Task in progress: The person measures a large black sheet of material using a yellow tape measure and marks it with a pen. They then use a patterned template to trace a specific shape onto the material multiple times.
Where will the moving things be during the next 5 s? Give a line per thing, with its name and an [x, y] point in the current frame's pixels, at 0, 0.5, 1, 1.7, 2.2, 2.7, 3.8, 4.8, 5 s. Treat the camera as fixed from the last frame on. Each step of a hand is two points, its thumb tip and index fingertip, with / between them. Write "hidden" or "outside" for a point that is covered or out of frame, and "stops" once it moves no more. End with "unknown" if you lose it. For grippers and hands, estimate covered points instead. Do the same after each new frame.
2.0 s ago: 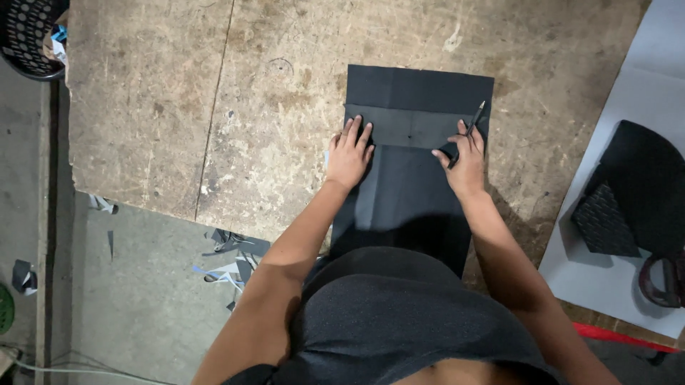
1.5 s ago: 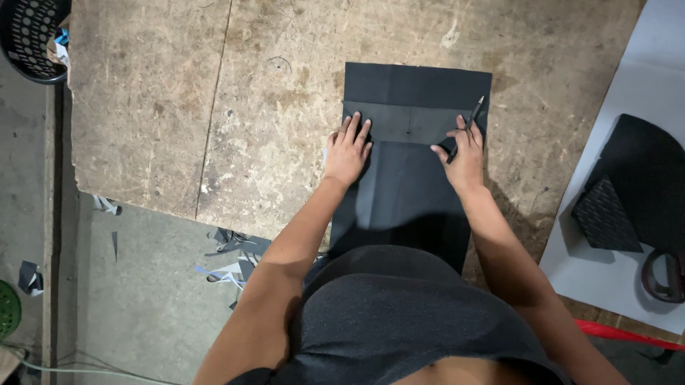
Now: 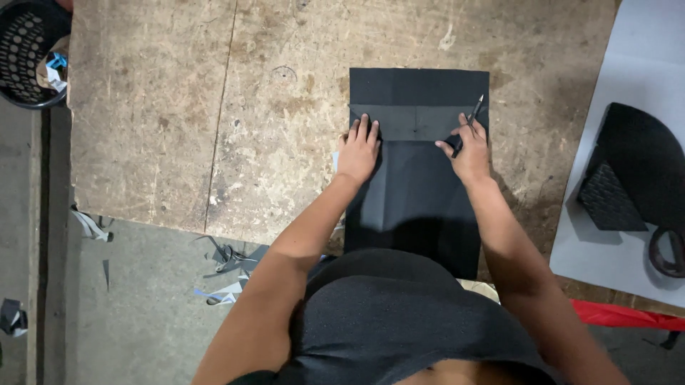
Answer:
checkered trapezoid template: [417, 122] [417, 121] [418, 125] [415, 124] [413, 122] [414, 120] [414, 156] [408, 131] [409, 129]
black pen: [470, 124] [464, 135] [379, 136] [411, 150] [463, 144] [504, 115] [508, 141] [483, 139] [484, 138]
left hand: [379, 143]/[377, 123] [381, 124]/[394, 105] [378, 122]/[392, 117] [387, 113]/[391, 116] [388, 117]/[401, 121] [385, 117]/[400, 122] [355, 167]/[371, 154] [348, 145]/[352, 141] [349, 144]/[354, 140]
right hand: [437, 143]/[455, 134] [472, 132]/[467, 119] [370, 131]/[361, 127] [411, 148]/[402, 152] [464, 142]/[452, 142] [500, 111]/[491, 112] [469, 157]/[489, 149] [461, 149]/[467, 144] [461, 149]/[467, 143]

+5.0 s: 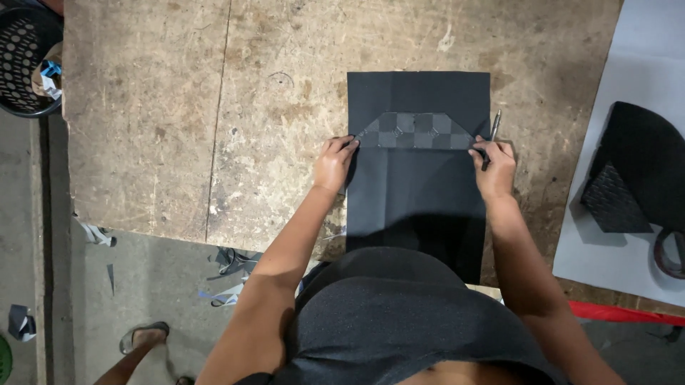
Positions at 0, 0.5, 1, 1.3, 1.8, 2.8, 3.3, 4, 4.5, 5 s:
black pen: [492, 139] [491, 138] [492, 137] [500, 134] [500, 131] [496, 131] [497, 134] [498, 123] [495, 131] [495, 131]
right hand: [469, 150]/[475, 144] [473, 148]/[475, 144] [477, 147]/[475, 144] [480, 142]/[480, 141] [479, 137]/[480, 139] [476, 137]/[477, 137] [478, 141]/[480, 141] [478, 136]/[483, 127] [475, 145]/[480, 136] [477, 143]/[480, 135]

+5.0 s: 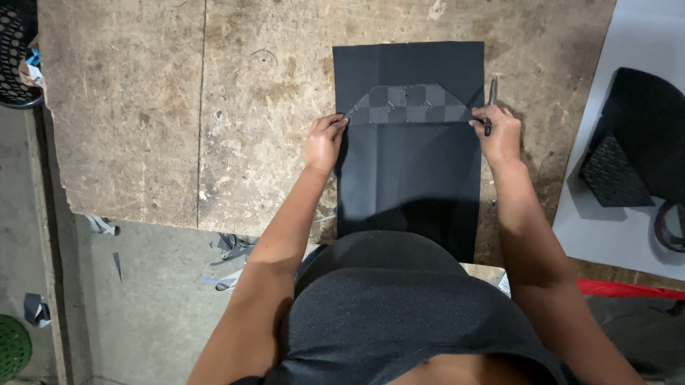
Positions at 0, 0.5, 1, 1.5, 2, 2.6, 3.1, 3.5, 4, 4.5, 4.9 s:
black pen: [490, 106] [491, 105] [492, 105] [482, 100] [479, 103] [479, 102] [480, 103] [480, 102] [480, 101] [494, 87] [475, 75]
left hand: [345, 125]/[349, 121] [345, 124]/[349, 120] [413, 139]/[417, 119] [409, 133]/[415, 120] [357, 126]/[360, 113] [357, 126]/[360, 113] [358, 125]/[360, 112] [361, 124]/[362, 113] [378, 125]/[378, 109] [407, 135]/[409, 111] [407, 135]/[411, 111]
right hand: [472, 119]/[475, 110] [470, 122]/[475, 113] [470, 121]/[477, 112] [464, 125]/[465, 108] [464, 124]/[463, 113] [464, 122]/[463, 110] [463, 122]/[463, 111] [464, 122]/[464, 112] [465, 122]/[465, 112] [498, 84]/[485, 98] [476, 55]/[463, 72]

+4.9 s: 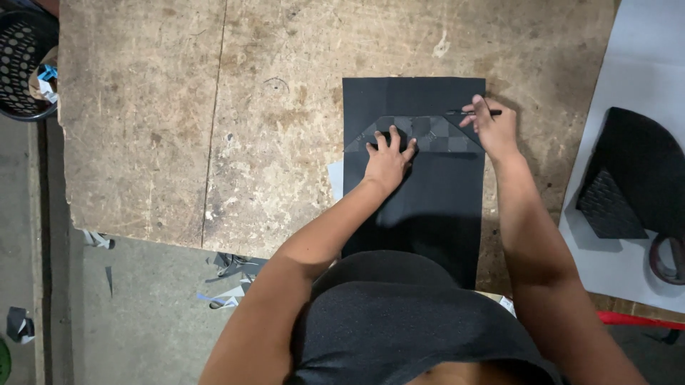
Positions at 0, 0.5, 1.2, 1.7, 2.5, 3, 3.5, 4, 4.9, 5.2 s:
checkered trapezoid template: [413, 135] [412, 136] [406, 139] [411, 154] [409, 174] [410, 172] stops
black pen: [474, 112] [505, 136] [381, 103] [479, 145] [468, 178] [469, 177] [470, 173] [468, 166] [363, 181] [369, 185]
left hand: [408, 164]/[413, 141] [409, 164]/[412, 142] [409, 164]/[410, 143] [371, 166]/[373, 135] [369, 189]/[368, 173] [370, 187]/[369, 170] [369, 185]/[369, 171] [369, 163]/[386, 153] stops
right hand: [476, 94]/[463, 109] [491, 124]/[494, 130] [370, 100]/[373, 108] [448, 171]/[462, 160] [433, 192]/[448, 186] [433, 191]/[448, 185] [435, 190]/[450, 183] [435, 189]/[448, 177] [356, 178]/[347, 174] [361, 183]/[355, 181]

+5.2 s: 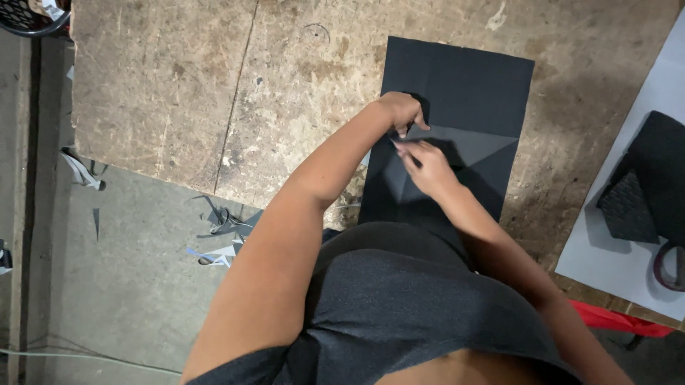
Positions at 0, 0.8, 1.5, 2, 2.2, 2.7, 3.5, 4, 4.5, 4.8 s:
large black sheet of material: [444, 155] [444, 155] [444, 155] [444, 155] [444, 155] [440, 155] [345, 120] [334, 119] stops
checkered trapezoid template: [446, 147] [445, 145] [443, 143] [443, 143] [427, 178] [411, 186] [371, 154] [324, 122] [322, 111] [321, 110]
black pen: [409, 155] [508, 181] [532, 164] [534, 130] [507, 145] [471, 187] [441, 154] [400, 103] stops
left hand: [400, 135]/[422, 131] [412, 135]/[434, 136] [411, 132]/[433, 136] [390, 122]/[405, 110] [378, 137]/[382, 131] [406, 59]/[402, 16] [258, 42]/[229, 1] [281, 161]/[272, 142] [268, 145]/[269, 140] [268, 144]/[269, 139]
right hand: [402, 151]/[395, 149] [505, 178]/[495, 178] [531, 163]/[516, 159] [503, 161]/[512, 145] [485, 180]/[492, 165] [437, 227]/[453, 215] [420, 176]/[436, 172] [370, 135]/[384, 121] [387, 113]/[390, 115] [388, 110]/[390, 115]

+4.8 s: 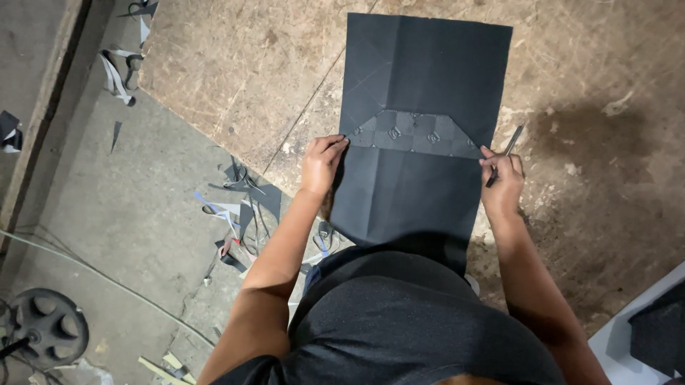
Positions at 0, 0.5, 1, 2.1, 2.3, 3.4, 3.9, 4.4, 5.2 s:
checkered trapezoid template: [414, 133] [414, 131] [414, 129] [413, 128] [414, 128] [404, 125] [394, 127] [416, 151] [410, 172]
black pen: [505, 155] [507, 152] [506, 151] [505, 150] [514, 146] [418, 111] [383, 95] [484, 159] [467, 184]
left hand: [344, 146]/[348, 142] [344, 144]/[348, 141] [342, 141]/[347, 139] [428, 162]/[431, 141] [421, 161]/[431, 143] [418, 163]/[430, 146] [414, 161]/[428, 144] [367, 158]/[374, 133] [366, 180]/[370, 169]
right hand: [482, 158]/[484, 165] [482, 156]/[485, 162] [481, 155]/[483, 162] [480, 153]/[484, 157] [481, 150]/[493, 144] [405, 114]/[402, 111] [380, 97]/[376, 96] [456, 171]/[466, 170] [434, 192]/[449, 189]

